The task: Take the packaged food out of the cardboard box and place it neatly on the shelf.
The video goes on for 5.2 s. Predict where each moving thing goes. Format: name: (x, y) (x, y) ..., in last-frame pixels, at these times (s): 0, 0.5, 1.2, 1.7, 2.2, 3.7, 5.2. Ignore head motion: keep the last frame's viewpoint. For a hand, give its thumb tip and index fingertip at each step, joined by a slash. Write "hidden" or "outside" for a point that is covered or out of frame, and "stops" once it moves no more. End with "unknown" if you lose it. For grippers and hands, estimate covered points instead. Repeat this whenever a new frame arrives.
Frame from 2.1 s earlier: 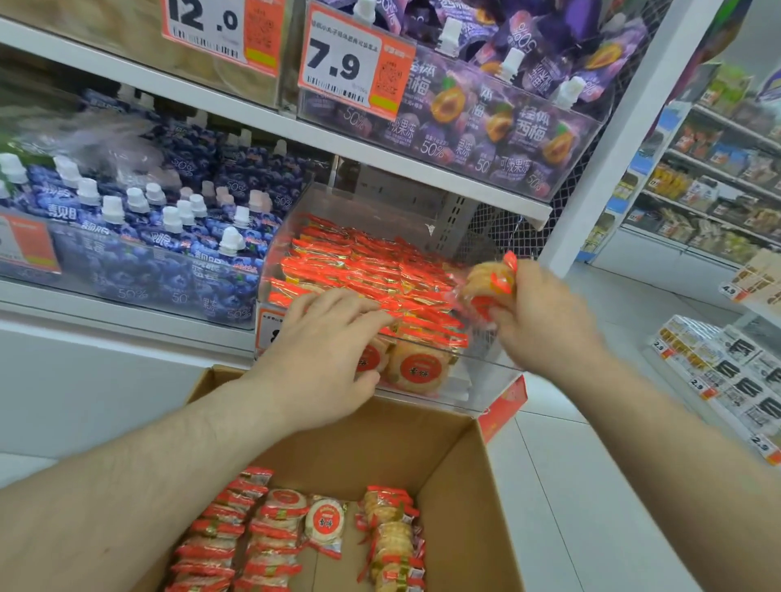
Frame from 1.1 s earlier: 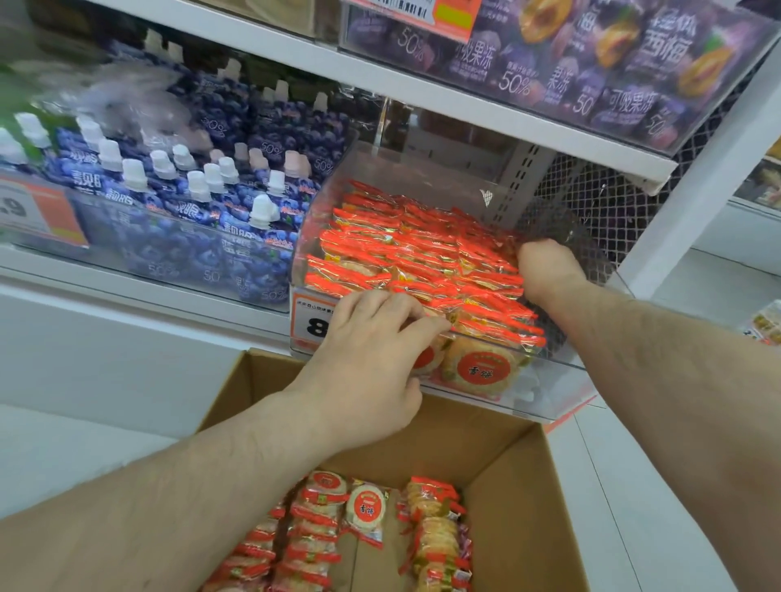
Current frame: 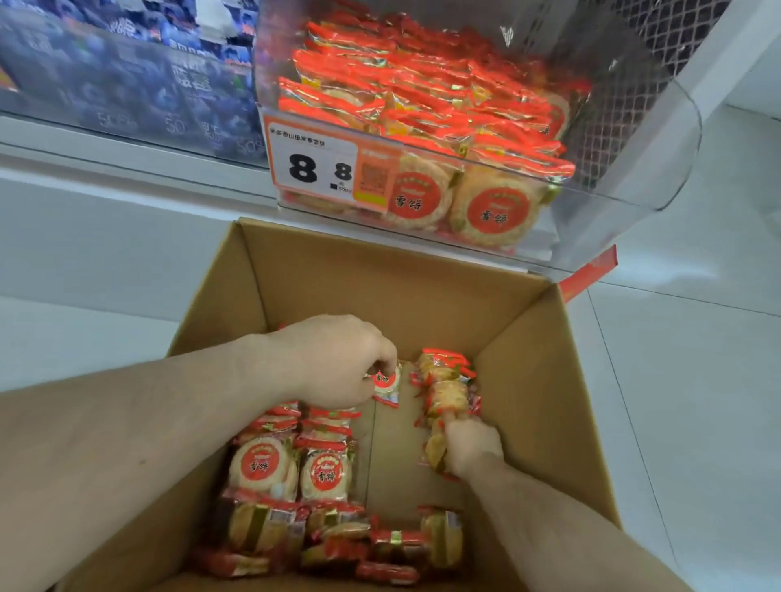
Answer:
red rice cracker packet: (439, 444) (425, 475) (390, 390) (373, 365) (364, 334) (408, 265) (563, 58)
red rice cracker packet: hidden (451, 429) (451, 429) (444, 420) (433, 369) (464, 262) (563, 86)
left hand: (376, 376)/(397, 370) (363, 390)/(383, 385) (378, 396)/(380, 369) (370, 380)/(359, 354) (360, 349)/(356, 328) (432, 347)/(449, 251) (416, 251)/(466, 169)
right hand: (441, 442)/(446, 423) (416, 507)/(434, 441) (400, 360)/(368, 375) (451, 423)/(446, 397) (452, 394)/(444, 364) (468, 365)/(450, 328) (589, 77)/(588, 57)

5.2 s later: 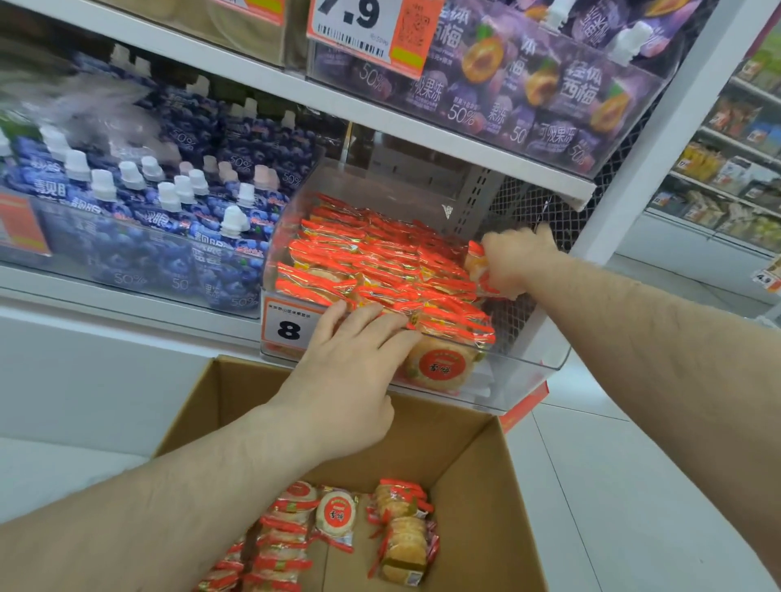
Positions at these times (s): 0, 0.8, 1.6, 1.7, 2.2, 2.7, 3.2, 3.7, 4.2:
red rice cracker packet: (483, 271) hidden (486, 295) stops
red rice cracker packet: (404, 564) (404, 564) (404, 564) (404, 564) (390, 538) (328, 493) (312, 487) (316, 473) (371, 468)
red rice cracker packet: hidden hidden hidden hidden hidden (408, 549) (400, 531) (405, 553) (417, 449)
left hand: (378, 400)/(416, 337) (380, 404)/(409, 367) (344, 528)/(362, 519) (343, 528)/(361, 512) (320, 516)/(337, 504) (316, 531)/(312, 481) (309, 507)/(314, 482) (317, 462)/(320, 465) (372, 440)/(389, 436)
right hand: (500, 269)/(498, 254) (497, 287)/(490, 289) (394, 471)/(398, 477) (400, 510)/(396, 509) (394, 552)/(384, 535) (322, 476)/(330, 491) (408, 529)/(405, 509) (398, 525)/(407, 532) (390, 517)/(433, 482)

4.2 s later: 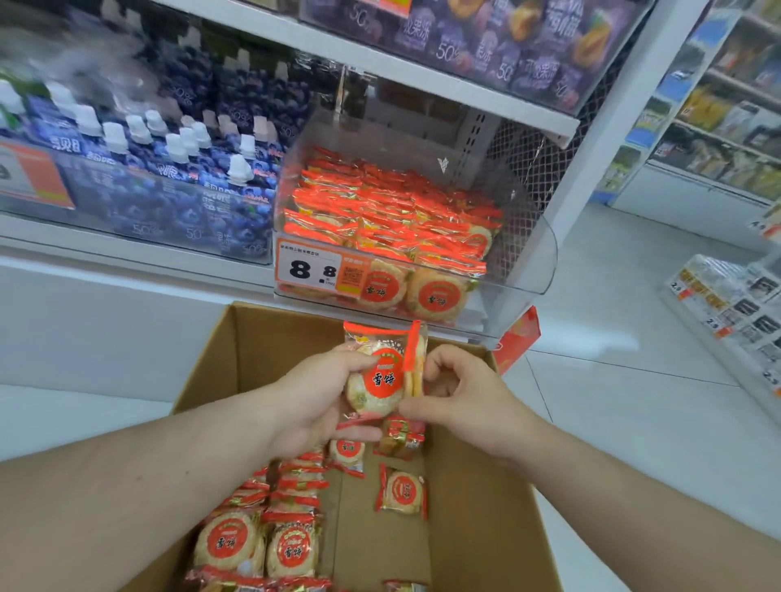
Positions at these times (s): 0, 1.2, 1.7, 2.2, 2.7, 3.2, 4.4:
red rice cracker packet: (376, 375) (409, 363) (522, 198) (477, 224) hidden hidden hidden
red rice cracker packet: (415, 364) (419, 356) (523, 208) (479, 232) hidden hidden (484, 249)
red rice cracker packet: (402, 491) (402, 491) (402, 491) (402, 491) (402, 491) (402, 491) (333, 477)
left hand: (376, 358)/(391, 357) (411, 412)/(429, 348) (400, 311)/(413, 232) (389, 323)/(408, 264) (385, 324)/(408, 275) (388, 327)/(416, 286) (327, 471)/(313, 416)
right hand: (394, 414)/(429, 387) (399, 394)/(417, 299) (524, 225)/(537, 184) (486, 241)/(480, 217) (496, 237)/(492, 222) (494, 222)/(486, 205) (318, 467)/(322, 485)

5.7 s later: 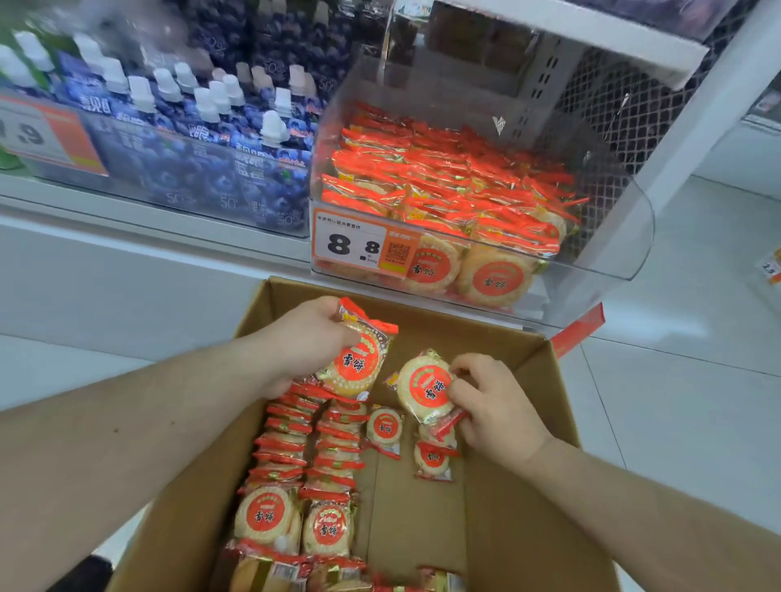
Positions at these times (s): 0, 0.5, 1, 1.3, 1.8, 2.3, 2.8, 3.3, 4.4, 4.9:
red rice cracker packet: (355, 355) (402, 348) (419, 333) (449, 351) (536, 275) (578, 194) (563, 217) hidden hidden hidden
red rice cracker packet: (428, 388) (484, 336) (441, 337) (455, 358) (533, 290) (578, 205) (562, 227) hidden (558, 243) (558, 243)
red rice cracker packet: (437, 436) (437, 436) (437, 436) (437, 436) (437, 436) (437, 436) (437, 436) (437, 436) (424, 432) (354, 399)
left hand: (362, 330)/(365, 324) (398, 307)/(416, 304) (446, 375)/(443, 302) (437, 387)/(468, 287) (460, 311)/(481, 214) (425, 314)/(460, 240) (424, 316)/(458, 248) (428, 318)/(465, 260) (353, 422)/(367, 389) (353, 402)/(345, 377)
right hand: (469, 401)/(457, 391) (500, 379)/(513, 370) (475, 417)/(461, 385) (446, 396)/(465, 287) (543, 315)/(555, 262) (600, 187)/(609, 175) (555, 237)/(564, 208) (573, 201)/(560, 191) (423, 449)/(422, 445) (368, 423)/(362, 422)

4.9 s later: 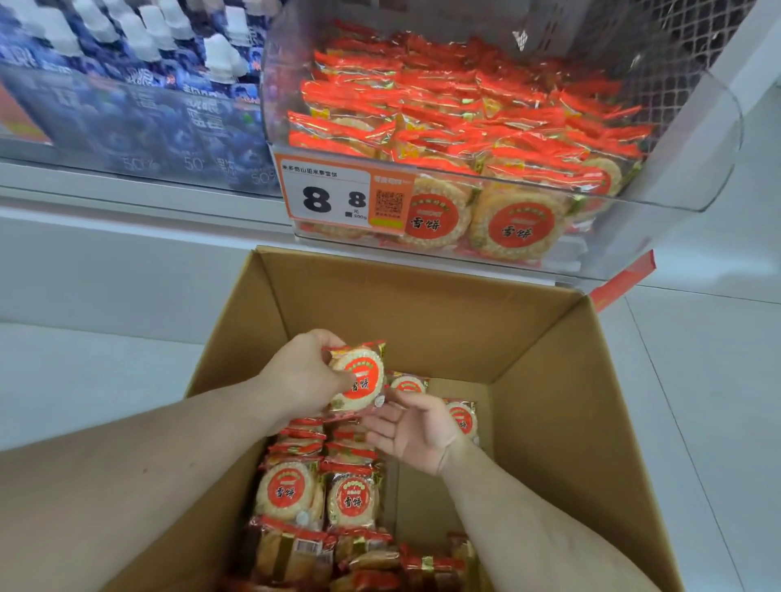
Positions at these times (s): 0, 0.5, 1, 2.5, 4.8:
red rice cracker packet: (359, 377) (353, 382) (364, 349) (673, 129) hidden
red rice cracker packet: (461, 420) (452, 420) (448, 376) (667, 164) (596, 216)
red rice cracker packet: (432, 569) (432, 569) hidden hidden (433, 542)
left hand: (360, 380)/(350, 352) (353, 370)/(352, 353) (360, 335)/(357, 319) (475, 291)/(484, 173) (377, 439)/(391, 409)
right hand: (382, 398)/(376, 396) (439, 430)/(467, 432) (451, 379)/(464, 383) (652, 193)/(682, 123) (457, 538)/(460, 533)

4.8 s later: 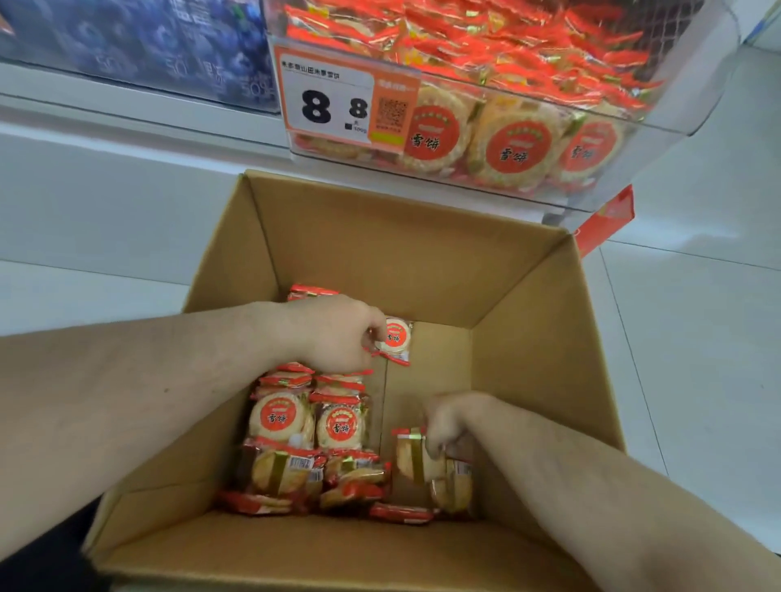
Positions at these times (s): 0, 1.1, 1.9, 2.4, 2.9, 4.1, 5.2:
red rice cracker packet: (417, 455) (373, 322) (377, 225) (429, 223) (457, 237) (616, 83) hidden
red rice cracker packet: (453, 486) (448, 476) (586, 230) (514, 200) (479, 247) (642, 75) (602, 131)
left hand: (370, 359)/(382, 335) (345, 327)/(374, 317) (368, 264)/(386, 183) (434, 277)/(465, 139) (458, 270)/(526, 106) (408, 209)/(464, 85) (408, 212)/(459, 110)
right hand: (438, 454)/(440, 451) (458, 467)/(457, 460) (599, 267)/(587, 266) (514, 263)/(518, 230) (501, 296)/(512, 222) (653, 70)/(612, 36) (586, 155)/(604, 121)

